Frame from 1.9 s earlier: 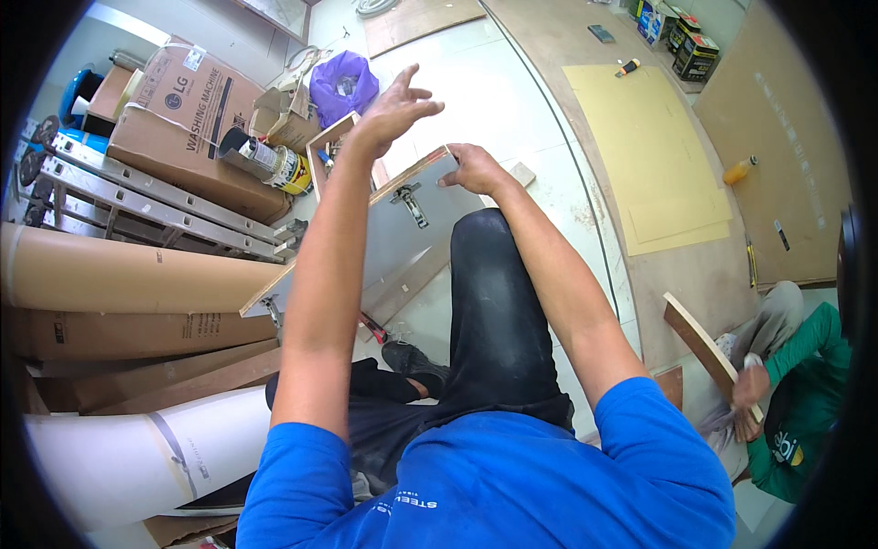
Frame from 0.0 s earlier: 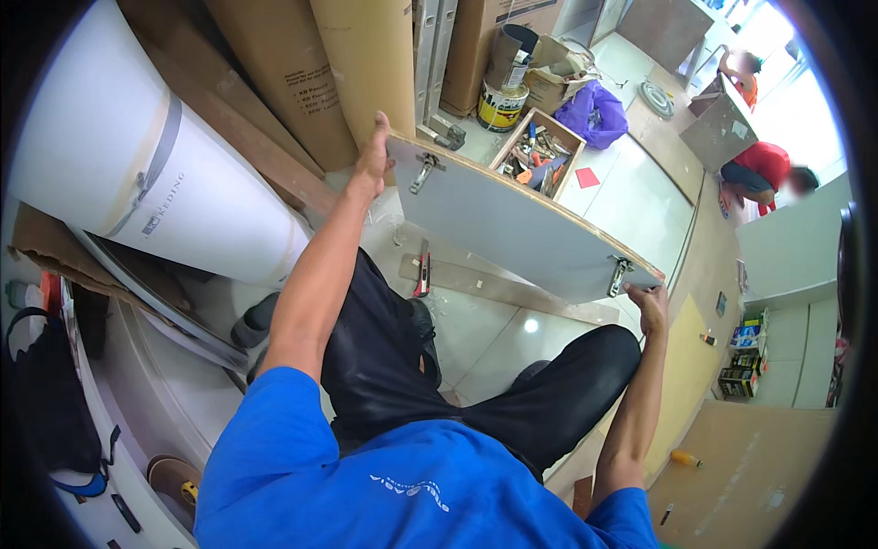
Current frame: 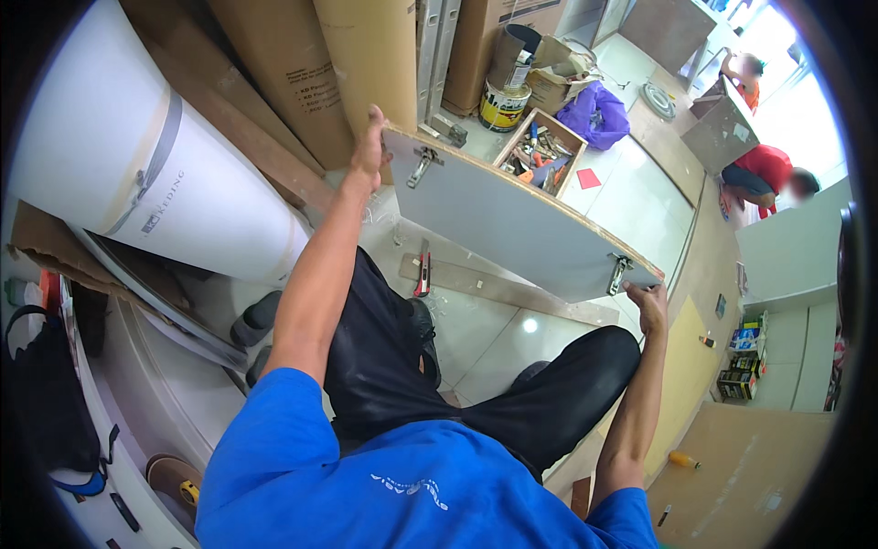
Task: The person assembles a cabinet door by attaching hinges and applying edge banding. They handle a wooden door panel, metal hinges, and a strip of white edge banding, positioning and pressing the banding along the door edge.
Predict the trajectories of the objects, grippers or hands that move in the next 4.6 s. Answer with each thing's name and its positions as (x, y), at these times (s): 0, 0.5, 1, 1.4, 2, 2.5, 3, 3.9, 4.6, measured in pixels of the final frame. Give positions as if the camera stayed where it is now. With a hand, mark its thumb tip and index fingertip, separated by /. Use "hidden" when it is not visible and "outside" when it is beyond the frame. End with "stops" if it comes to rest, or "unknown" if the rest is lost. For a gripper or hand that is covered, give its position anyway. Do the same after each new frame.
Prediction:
grey cabinet door with hinges: (508, 228) (470, 194) (469, 188) (467, 186) (480, 197) stops
left hand: (371, 107)/(388, 121) (316, 106)/(344, 119) (312, 98)/(325, 102) (312, 114)/(316, 115) (536, 316)/(571, 244) (467, 223)/(468, 157) (485, 311)/(495, 285) (505, 364)/(494, 353) (619, 205)/(592, 201)
right hand: (626, 284)/(639, 266) (593, 223)/(602, 207) (586, 225)/(599, 211) (588, 224)/(600, 199) (577, 268)/(545, 252) (523, 334)/(527, 287) (679, 255)/(667, 249) (624, 351)/(623, 345) (565, 542)/(550, 541)

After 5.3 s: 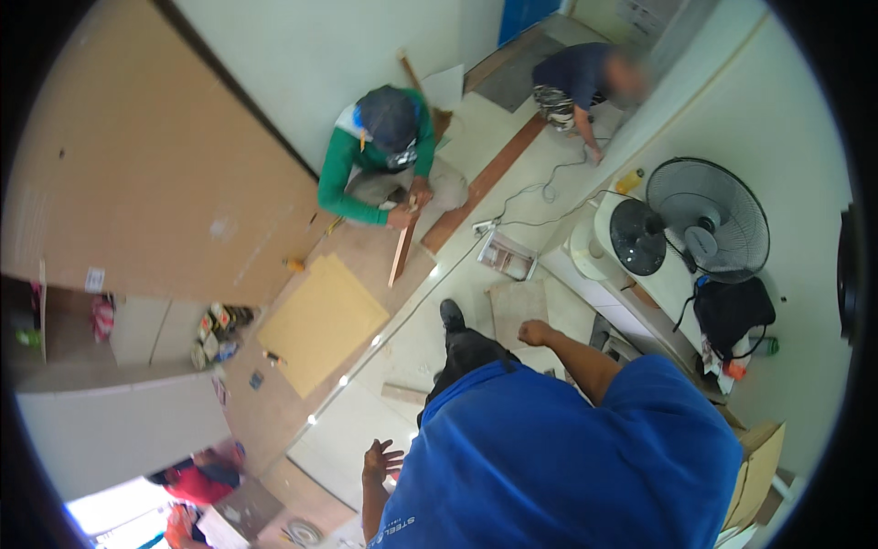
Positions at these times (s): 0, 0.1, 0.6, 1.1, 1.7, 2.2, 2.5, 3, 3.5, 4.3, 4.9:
left hand: (376, 439)/(390, 440) (371, 419)/(382, 420) (370, 329)/(373, 320) (346, 329)/(348, 325) (377, 273)/(380, 272) (418, 216)/(420, 213) (430, 177)/(432, 178) (455, 90)/(457, 94) (436, 74)/(437, 78) outside outside
right hand: (518, 339)/(525, 339) (526, 341)/(531, 341) (524, 297)/(523, 299) (526, 382)/(525, 386) (518, 352)/(518, 357) (554, 313)/(553, 312) (532, 323)/(531, 325) (529, 251)/(527, 259) (544, 141)/(542, 144) (572, 104)/(571, 106) (559, 122)/(557, 124)

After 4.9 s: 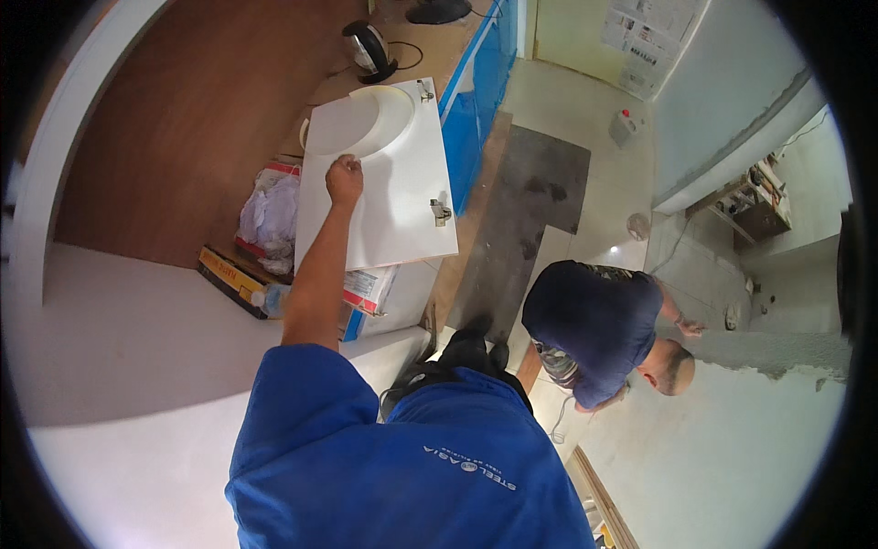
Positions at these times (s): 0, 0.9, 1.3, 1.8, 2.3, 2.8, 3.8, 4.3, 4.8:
white edge banding strip: (340, 152) (348, 152) (322, 56) (604, 137) (601, 490) (539, 541) outside outside outside
left hand: (356, 162)/(353, 158) (345, 147)/(347, 146) (319, 50)/(323, 44) (594, 131)/(593, 121) (586, 517)/(603, 512) outside outside outside outside
right hand: (552, 467)/(550, 466) (544, 466)/(544, 463) (536, 456)/(533, 457) (537, 416)/(539, 415) (526, 513)/(536, 490) (487, 538)/(494, 530) outside outside outside

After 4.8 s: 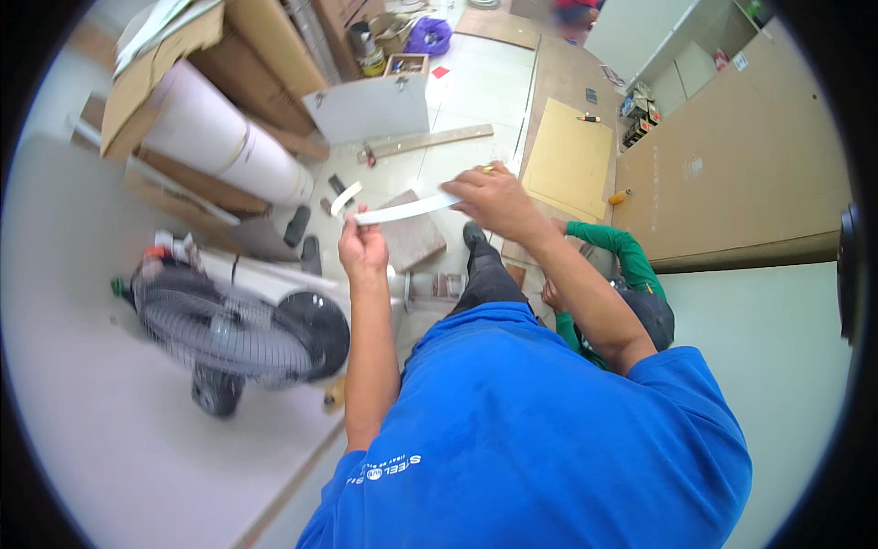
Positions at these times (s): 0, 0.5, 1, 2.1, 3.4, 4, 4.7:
white edge banding strip: (384, 215) (402, 131) (396, 75) (300, 53) (332, 49) (374, 44) (356, 72)
left hand: (346, 216)/(352, 211) (382, 148)/(388, 164) (381, 35)/(392, 43) (301, 56)/(296, 56) (335, 33)/(339, 38) (367, 23)/(370, 22) (372, 10)/(373, 11)
right hand: (459, 209)/(448, 191) (431, 89)/(432, 92) (387, 6)/outside (492, 90)/(492, 98) (408, 74)/(411, 82) (429, 44)/(426, 47) (441, 24)/(433, 28)

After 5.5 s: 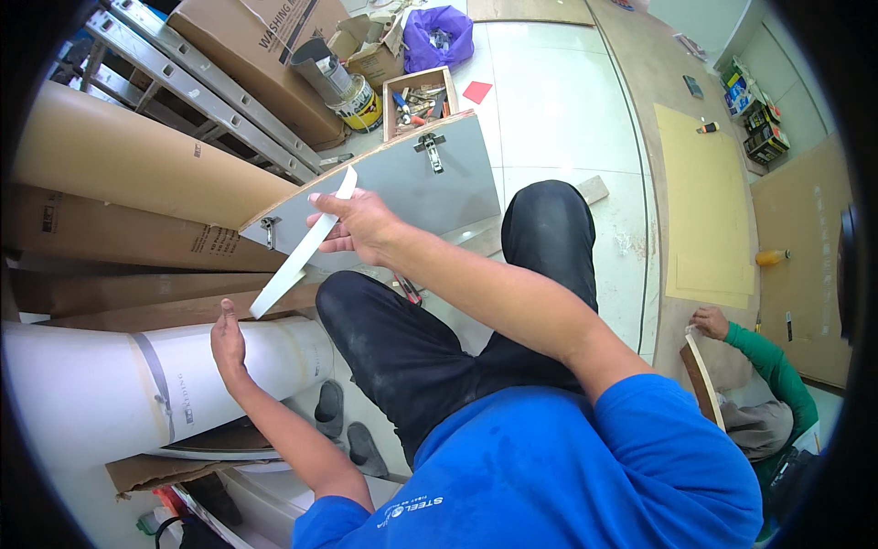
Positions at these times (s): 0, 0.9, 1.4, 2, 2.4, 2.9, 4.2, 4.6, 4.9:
white edge banding strip: (295, 264) (336, 177) (290, 164) (302, 204) (312, 225) (275, 219) (380, 172) (353, 233) (344, 182)
left hand: (226, 292)/(230, 299) (335, 205)/(330, 171) (291, 157)/(293, 144) (202, 267)/(215, 257) (237, 274)/(230, 261) (274, 213)/(269, 190) (290, 238)/(321, 205) (380, 215)/(370, 179) (372, 168)/(371, 153)
right hand: (314, 196)/(321, 202) (385, 135)/(393, 128) (345, 89)/(342, 86) (373, 177)/(366, 156) (338, 219)/(326, 195) (355, 188)/(358, 85) (421, 182)/(413, 149) (402, 212)/(406, 183) (419, 136)/(422, 116)

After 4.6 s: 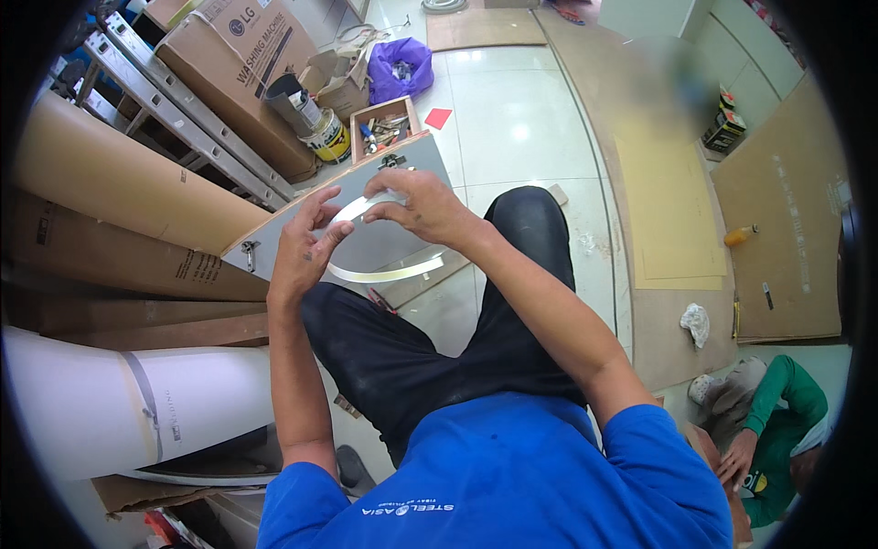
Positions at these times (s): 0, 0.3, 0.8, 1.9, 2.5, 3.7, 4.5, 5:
white edge banding strip: (327, 240) (317, 197) (330, 149) (333, 163) (336, 165) (328, 170) (325, 175) (321, 178)
left hand: (350, 223)/(340, 192) (341, 183)/(340, 171) (357, 130)/(356, 125) (362, 158)/(358, 148) (361, 161)/(358, 152) (365, 166)/(361, 156) stops
right hand: (369, 218)/(371, 193) (381, 152)/(383, 136) (428, 118)/(430, 123) (436, 122)/(436, 120) (436, 124)/(440, 119) (425, 128)/(440, 115) (415, 148)/(406, 127) (419, 152)/(404, 121)

